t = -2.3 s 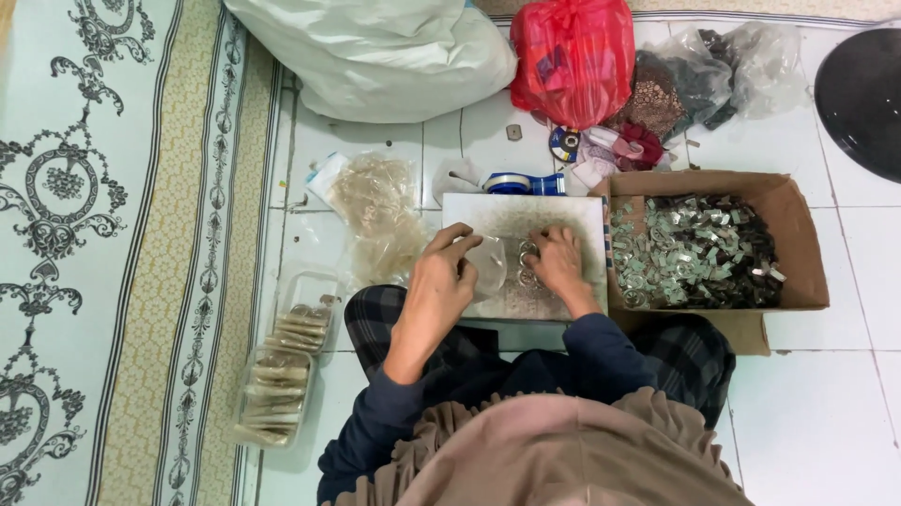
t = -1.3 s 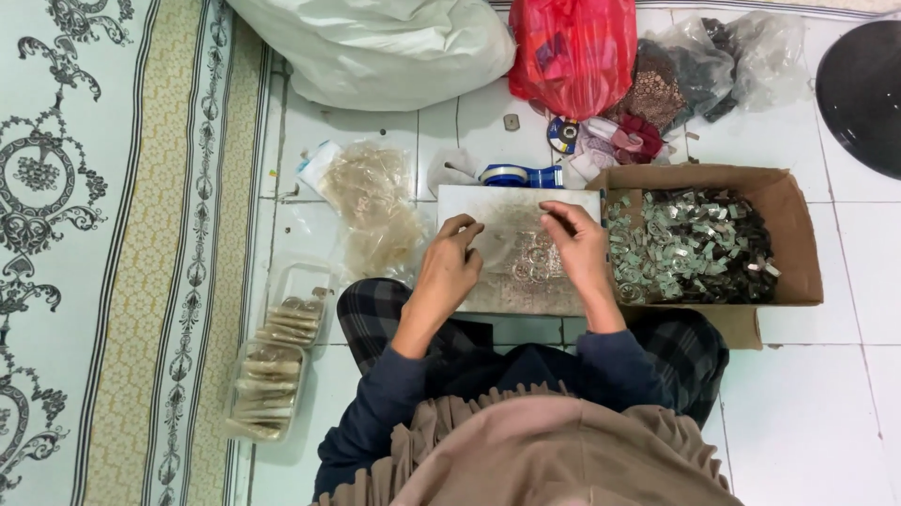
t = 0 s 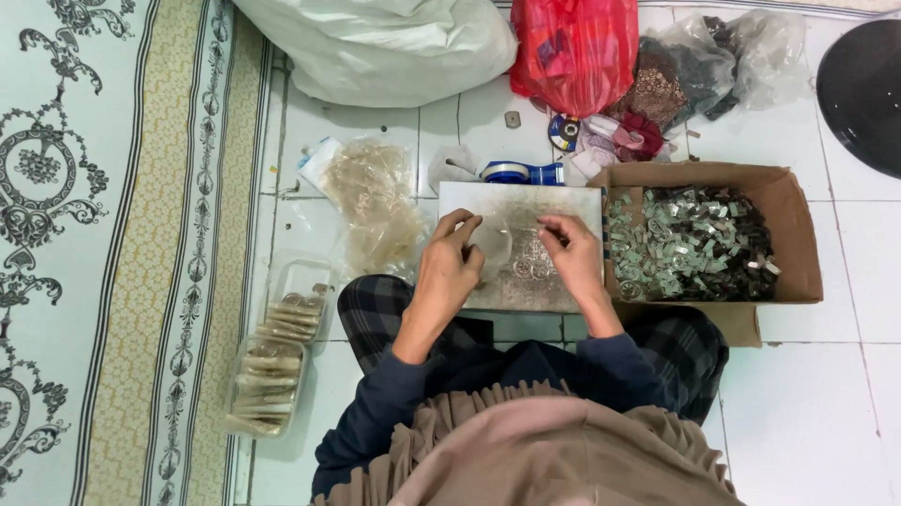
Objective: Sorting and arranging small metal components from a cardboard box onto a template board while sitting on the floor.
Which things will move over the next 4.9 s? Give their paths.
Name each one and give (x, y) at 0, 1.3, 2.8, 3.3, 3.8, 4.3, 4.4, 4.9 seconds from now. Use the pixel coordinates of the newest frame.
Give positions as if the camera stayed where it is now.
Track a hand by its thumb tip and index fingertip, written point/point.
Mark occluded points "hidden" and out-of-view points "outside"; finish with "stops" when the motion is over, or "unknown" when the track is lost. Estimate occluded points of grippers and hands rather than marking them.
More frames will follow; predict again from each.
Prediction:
small clear plastic bag: (493, 250) (491, 244) (487, 200) (493, 277) (495, 280) (501, 266) (499, 266) (507, 219)
bunch of metal rings: (539, 232) (512, 222) (484, 203) (493, 234) (494, 234) (498, 228) (497, 230) (505, 233)
left hand: (473, 252)/(479, 221) (476, 238)/(476, 208) (414, 229)/(415, 208) (474, 236)/(488, 220) (499, 282)/(504, 255) (485, 266)/(502, 251) (462, 263)/(482, 246) (439, 266)/(448, 251)
right hand: (537, 238)/(539, 223) (517, 230)/(523, 211) (502, 219)/(498, 218) (507, 313)/(494, 300) (507, 314)/(496, 304) (527, 292)/(518, 282) (532, 277)/(522, 267) (528, 202)/(520, 195)

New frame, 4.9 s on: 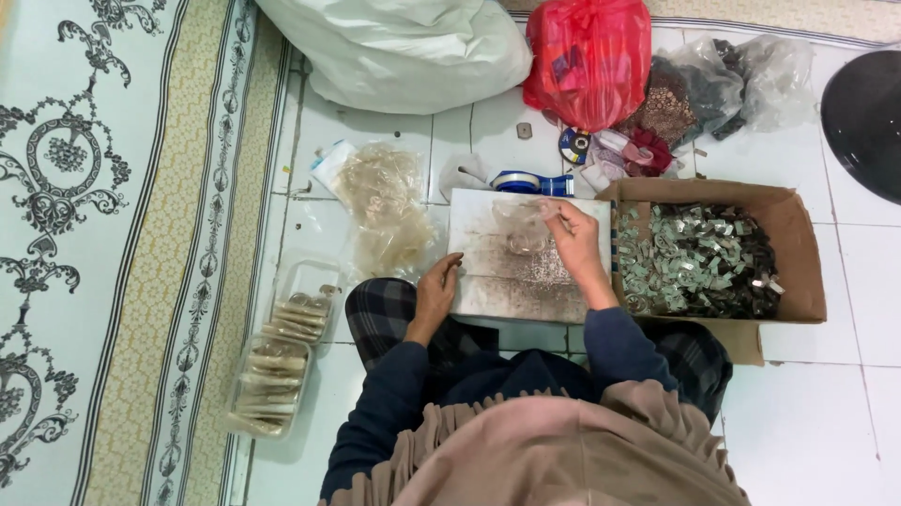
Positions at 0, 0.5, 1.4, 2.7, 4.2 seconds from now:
small clear plastic bag: (524, 225) (555, 211) (528, 235) (517, 315) (522, 277)
bunch of metal rings: (521, 239) (520, 248) (540, 291) hidden (523, 252)
left hand: (452, 270)/(462, 255) (524, 268)/(520, 238) (532, 300)/(532, 278) (526, 297)/(537, 269) (499, 293)/(491, 269)
right hand: (545, 209)/(538, 203) (592, 182)/(585, 175) (548, 214)/(551, 197) (540, 330)/(520, 311) (542, 289)/(552, 275)

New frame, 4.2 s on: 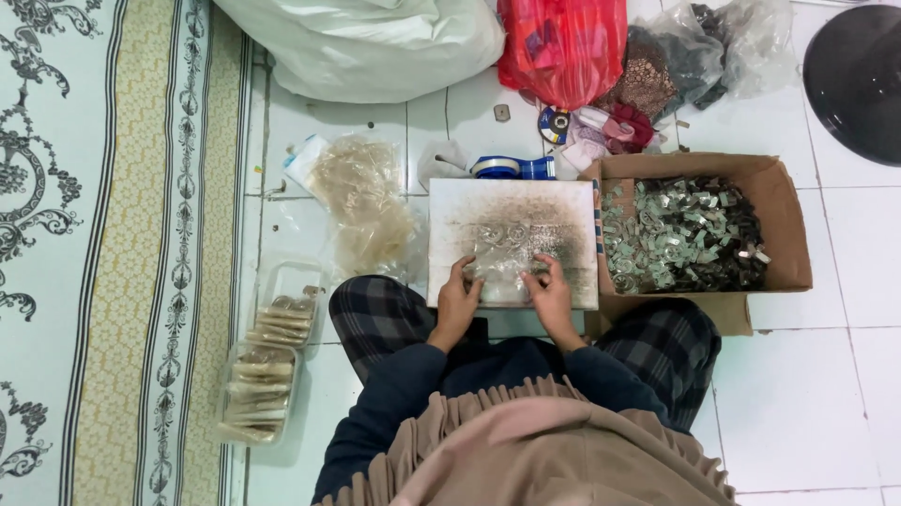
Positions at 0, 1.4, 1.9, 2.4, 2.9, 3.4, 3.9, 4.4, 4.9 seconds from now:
small clear plastic bag: (504, 264) (502, 246) (504, 250) (500, 244) stops
left hand: (481, 282)/(472, 258) (491, 292)/(497, 265) (492, 277)/(489, 265) (484, 251)/(476, 248) (484, 259)/(488, 256) (486, 270)/(484, 261) (478, 256)/(475, 252) (482, 266)/(479, 257) (477, 249)/(473, 245)
right hand: (525, 276)/(535, 260) (505, 275)/(511, 255) (517, 275)/(525, 270) (512, 256)/(520, 254) (517, 258)/(517, 255) (514, 273)/(515, 262) (518, 261)/(525, 255) (517, 266)/(519, 255) (517, 254)/(525, 249)

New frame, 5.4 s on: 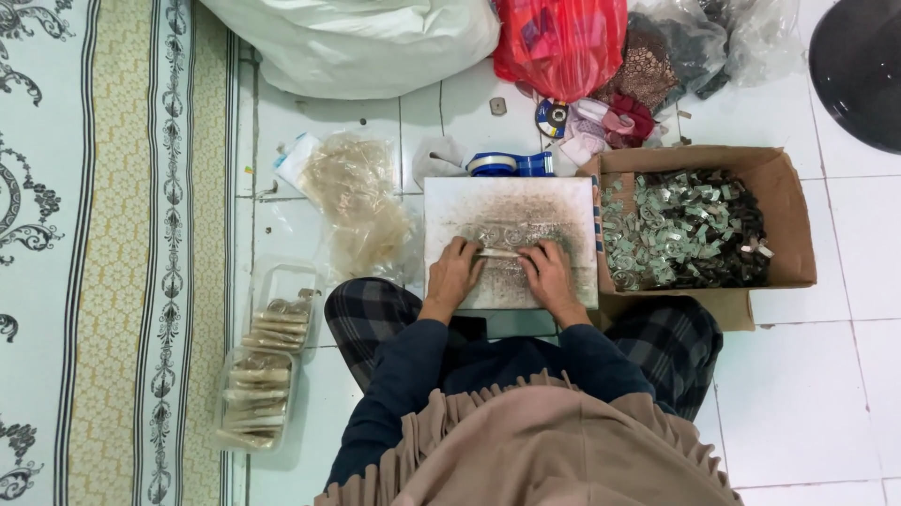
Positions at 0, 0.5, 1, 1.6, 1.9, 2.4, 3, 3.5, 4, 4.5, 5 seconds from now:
left hand: (481, 259)/(478, 249) (477, 249)/(472, 250) (490, 253)/(495, 249) stops
right hand: (516, 258)/(518, 250) (520, 250)/(531, 250) (519, 248)/(529, 247) (550, 174)/(547, 166) (546, 164)/(541, 160) (543, 168)/(546, 166) (544, 161)/(543, 158) (561, 163)/(561, 151) (559, 166)/(562, 154) (559, 175)/(569, 157) (512, 250)/(520, 228)

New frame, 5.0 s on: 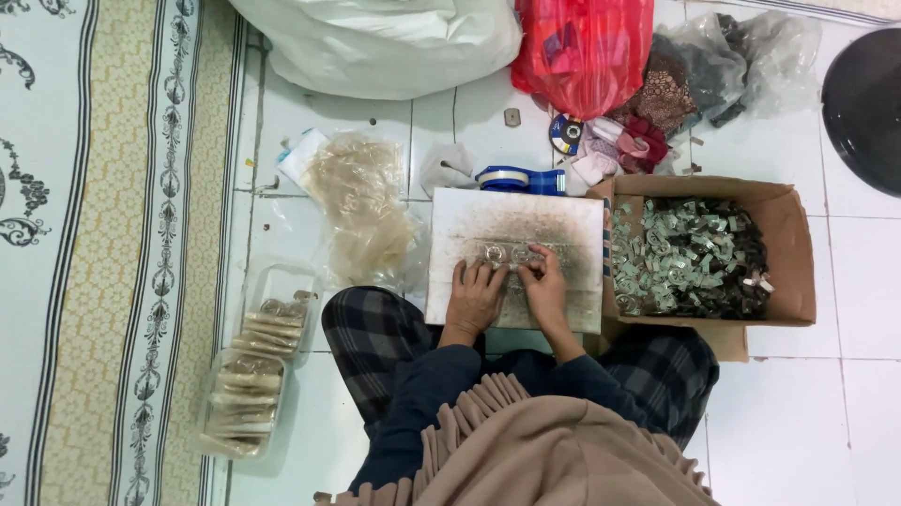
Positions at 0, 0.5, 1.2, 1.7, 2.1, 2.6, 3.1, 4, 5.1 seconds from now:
small clear plastic bag: (508, 259) (503, 267) (494, 273) (374, 292) (270, 294) (277, 298) (270, 307) stops
white tissue: (448, 169) (448, 169) (448, 169) (448, 169) (448, 169) (448, 169) (448, 169) (457, 157) (509, 295)
left hand: (502, 283)/(507, 266) (501, 287)/(505, 270) (483, 281)/(483, 263) (373, 277)/(375, 274) (278, 284)/(282, 282) (269, 293)/(273, 290) (353, 262)/(363, 247) (474, 164)/(459, 168) (500, 296)/(502, 289)
right hand: (517, 270)/(528, 249) (514, 269)/(537, 230) (511, 266)/(528, 263) (403, 278)/(416, 251) (302, 289)/(292, 281) (316, 307)/(299, 298) (368, 280)/(361, 269) (535, 266)/(537, 252) (576, 266)/(552, 250)

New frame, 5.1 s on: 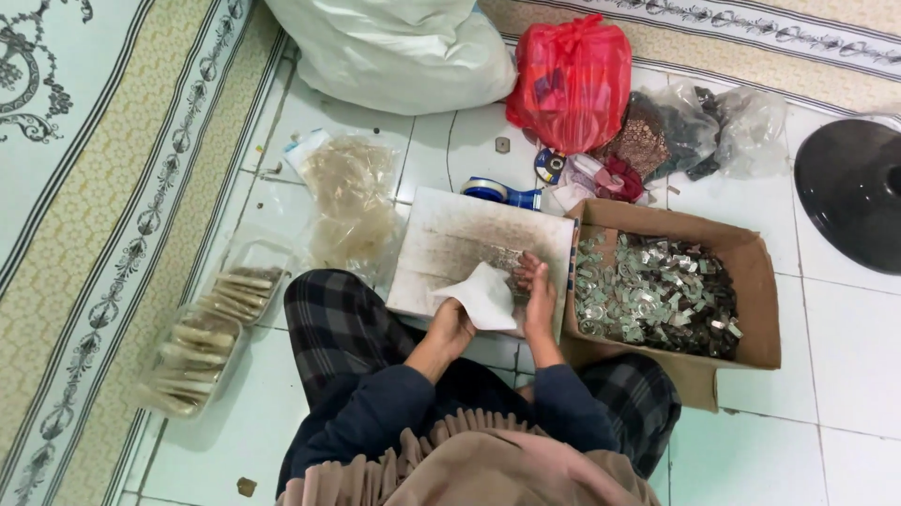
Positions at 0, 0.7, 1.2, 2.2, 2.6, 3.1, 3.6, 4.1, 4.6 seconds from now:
white tissue: (481, 295) (516, 280) (557, 288) (561, 278) (549, 286) (520, 262) (445, 161) (490, 147) (490, 147)
left hand: (472, 294)/(475, 289) (523, 295)/(519, 276) (541, 282)/(545, 287) (529, 269)/(536, 280) (520, 277)/(528, 290) (495, 258)/(490, 262) (422, 159)/(405, 160) (442, 141)/(427, 130) (605, 251)/(613, 249)
right hand: (545, 264)/(525, 251) (566, 314)/(520, 284) (576, 317)/(527, 287) (578, 306)/(551, 291) (521, 299)/(523, 288) (506, 302)/(509, 286) (513, 306)/(506, 292) (510, 295)/(503, 284) (642, 287)/(640, 273)

